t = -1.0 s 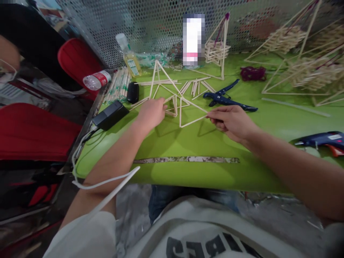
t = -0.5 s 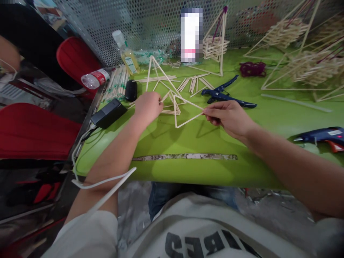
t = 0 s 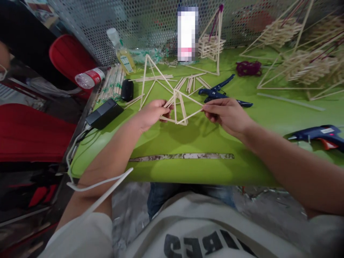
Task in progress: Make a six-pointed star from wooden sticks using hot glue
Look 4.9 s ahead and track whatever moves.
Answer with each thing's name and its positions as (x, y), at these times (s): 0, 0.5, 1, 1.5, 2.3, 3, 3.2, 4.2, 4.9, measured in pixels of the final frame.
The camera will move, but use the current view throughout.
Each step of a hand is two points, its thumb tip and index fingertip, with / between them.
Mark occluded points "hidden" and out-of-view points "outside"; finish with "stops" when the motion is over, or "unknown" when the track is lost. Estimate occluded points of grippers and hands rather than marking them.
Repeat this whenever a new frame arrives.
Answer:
wooden stick triangle: (185, 107) (183, 105) (183, 108) (186, 111) (191, 117) (191, 119) (191, 119) (182, 121) (167, 109)
bunch of small stick triangles: (175, 113) (177, 104) (174, 108) (176, 112) (186, 116) (187, 116) (187, 117) (181, 114) (166, 102)
left hand: (169, 110)/(171, 110) (169, 91)/(179, 107) (161, 79)/(182, 102) (161, 80)/(185, 103) (197, 123)/(190, 120) (192, 125)/(186, 126) (192, 126)/(186, 126) (190, 121)/(184, 115) (166, 100)/(160, 98)
right hand: (198, 107)/(203, 111) (197, 107)/(201, 111) (194, 109)/(198, 113) (192, 110)/(197, 116) (194, 120)/(192, 104) (193, 124)/(186, 117) (194, 123)/(188, 118) (190, 127)/(188, 111) (190, 125)/(188, 114)

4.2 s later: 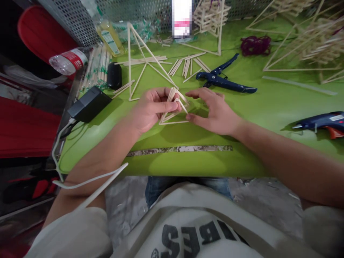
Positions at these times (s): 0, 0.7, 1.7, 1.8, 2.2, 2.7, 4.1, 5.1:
wooden stick triangle: (175, 111) (159, 98) (158, 92) stops
bunch of small stick triangles: (174, 102) (158, 90) stops
left hand: (184, 111)/(177, 105) (158, 87)/(152, 85) (165, 78)/(150, 73) (157, 79)/(145, 79) (132, 86)/(124, 85) (123, 91)/(127, 90) (115, 64)/(119, 66) (187, 108)/(183, 101)
right hand: (185, 118)/(183, 99) (186, 115)/(183, 103) (185, 113)/(184, 104) (186, 113)/(184, 104) (187, 114)/(184, 108) (184, 118)/(180, 112) (183, 119)/(179, 114) (186, 114)/(195, 120)

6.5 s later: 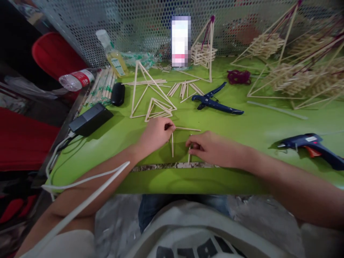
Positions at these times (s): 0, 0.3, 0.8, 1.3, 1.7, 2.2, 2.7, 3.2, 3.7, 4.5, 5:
short wooden stick: (173, 143) (174, 150) (176, 149) (177, 142) (175, 136) stops
short wooden stick: (190, 151) (187, 150) (187, 153) (188, 149) (193, 152) (193, 147) (191, 145) (190, 143) stops
left hand: (174, 127)/(176, 131) (170, 139)/(174, 135) (176, 163)/(175, 163) (176, 154)/(175, 156) (174, 149)/(174, 155) (179, 149)/(175, 152) (179, 147)/(175, 151) (177, 146)/(174, 151) (177, 146)/(174, 151) (178, 146)/(176, 149) (177, 131)/(178, 132)
right hand: (191, 150)/(187, 152) (191, 147)/(190, 151) (192, 148)/(192, 154) (193, 145)/(193, 150) (192, 136)/(190, 140) (195, 128)/(197, 135) (196, 131)/(196, 137) (196, 131)/(195, 137) (197, 132)/(197, 138) (197, 128)/(202, 136) (196, 129)/(198, 135)

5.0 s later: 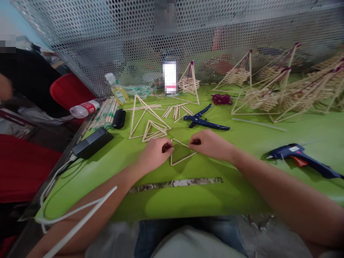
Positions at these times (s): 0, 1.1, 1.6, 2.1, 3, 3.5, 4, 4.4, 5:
blue hot glue gun: (290, 152) (290, 152) (290, 152) (290, 148) (226, 132) (216, 137) stops

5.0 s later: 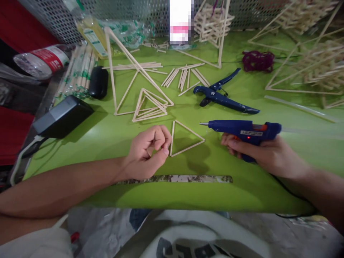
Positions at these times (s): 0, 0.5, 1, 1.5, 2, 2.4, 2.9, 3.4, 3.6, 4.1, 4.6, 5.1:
short wooden stick: (188, 148) (188, 148) (188, 148) (188, 148) (188, 148) (188, 148) (188, 148) (188, 148) (188, 148) (188, 148) (190, 153) (192, 163)
blue hot glue gun: (245, 131) (244, 131) (244, 131) (243, 131) (242, 131) (242, 131) (243, 131) (243, 131) (249, 133) (259, 143) (260, 144) (259, 137)
left hand: (169, 151)/(155, 153) (169, 144)/(154, 151) (176, 154)/(161, 157) (174, 170)/(170, 176) (173, 170)/(167, 175) (172, 168)/(167, 176) (176, 163)/(161, 168) (187, 181)/(173, 175) (179, 180)/(184, 186) (177, 154)/(178, 145) (180, 160)/(175, 160) (179, 160)/(172, 163)
right hand: (225, 141)/(226, 144) (224, 142)/(225, 144) (222, 142)/(225, 143) (223, 142)/(224, 144) (223, 143)/(224, 143) (222, 144)/(224, 143) (222, 144)/(225, 143) (223, 143)/(224, 144) (228, 144)/(227, 144) (236, 153)/(232, 149) (234, 155)/(231, 150) (233, 146)/(231, 146)

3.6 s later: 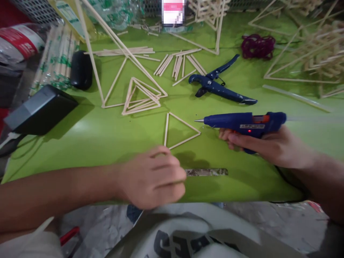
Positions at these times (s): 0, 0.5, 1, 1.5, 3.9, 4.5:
short wooden stick: (184, 142) (184, 142) (185, 147) (187, 157) (189, 141) (185, 144)
blue hot glue gun: (245, 124) (253, 131) (251, 132) (252, 129) hidden (248, 107)
left hand: (173, 175)/(178, 181) (171, 148)/(172, 139) (175, 154)/(170, 154) (173, 155)/(167, 158) (177, 145)/(173, 147) (169, 153)/(171, 140)
right hand: (224, 136)/(223, 137) (232, 146)/(228, 141) (230, 147)/(227, 142) (230, 138)/(227, 138) unknown

